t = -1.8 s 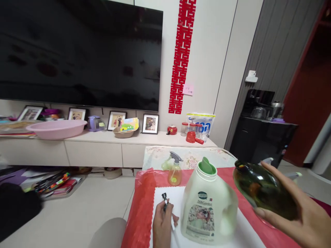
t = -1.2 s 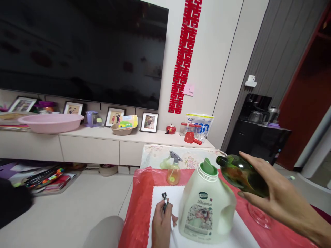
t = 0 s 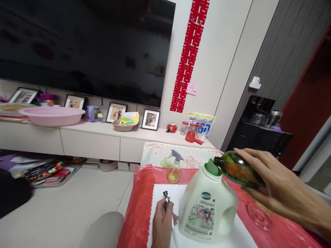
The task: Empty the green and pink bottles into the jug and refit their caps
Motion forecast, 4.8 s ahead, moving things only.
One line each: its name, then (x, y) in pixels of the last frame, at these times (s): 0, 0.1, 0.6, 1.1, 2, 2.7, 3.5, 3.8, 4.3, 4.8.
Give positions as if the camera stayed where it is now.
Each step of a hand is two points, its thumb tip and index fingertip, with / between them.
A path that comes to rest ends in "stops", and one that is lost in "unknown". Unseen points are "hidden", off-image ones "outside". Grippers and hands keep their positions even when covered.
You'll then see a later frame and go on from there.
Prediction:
dark green bottle: (240, 170) (240, 170) (238, 168) (238, 168) (239, 164) (238, 163) (238, 163) (238, 162) (237, 160) (235, 158)
right hand: (246, 178)/(236, 152) (246, 178)/(235, 152) (247, 177)/(234, 152) (248, 174)/(233, 152) (249, 172)/(233, 150) (250, 169)/(232, 149) (254, 168)/(233, 150) (255, 166)/(233, 150) (253, 163)/(230, 150) (253, 159)/(228, 150)

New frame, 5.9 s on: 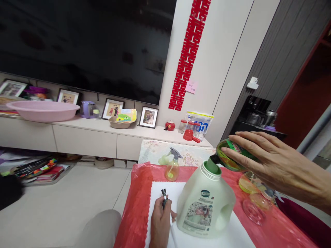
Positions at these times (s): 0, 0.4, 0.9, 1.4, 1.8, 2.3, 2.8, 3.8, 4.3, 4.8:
dark green bottle: (234, 155) (234, 156) (252, 182) (220, 226) outside outside outside outside stops
black pump cap with tube: (164, 196) (164, 196) (164, 196) (160, 192) (138, 192) (166, 210) (175, 219) (171, 227) (170, 225) (169, 225)
left hand: (171, 197)/(167, 197) (171, 197)/(167, 198) (171, 197)/(167, 197) (169, 193)/(162, 191) (146, 189)/(137, 186) (172, 213)/(163, 204) (179, 227)/(176, 215) (181, 235)/(173, 217) stops
right hand: (250, 157)/(224, 151) (248, 159)/(228, 149) (248, 193)/(256, 164) unknown

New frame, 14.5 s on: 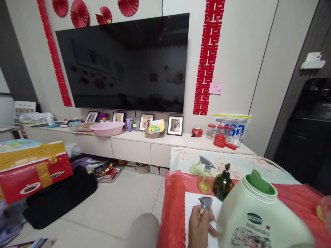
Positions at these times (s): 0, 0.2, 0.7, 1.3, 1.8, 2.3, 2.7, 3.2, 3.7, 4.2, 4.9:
clear pink bottle: hidden hidden hidden outside (305, 189) (298, 184) (296, 179) (296, 178) (295, 177) (295, 175) (296, 173)

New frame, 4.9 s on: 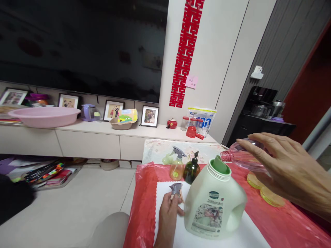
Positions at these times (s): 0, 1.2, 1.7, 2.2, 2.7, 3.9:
clear pink bottle: (245, 156) (246, 153) (246, 152) (245, 151) (244, 150) (250, 144)
right hand: (255, 161)/(241, 143) (257, 157)/(242, 141) (257, 157)/(241, 141) (259, 156)/(241, 142) (263, 154)/(237, 142) (262, 155)/(233, 144)

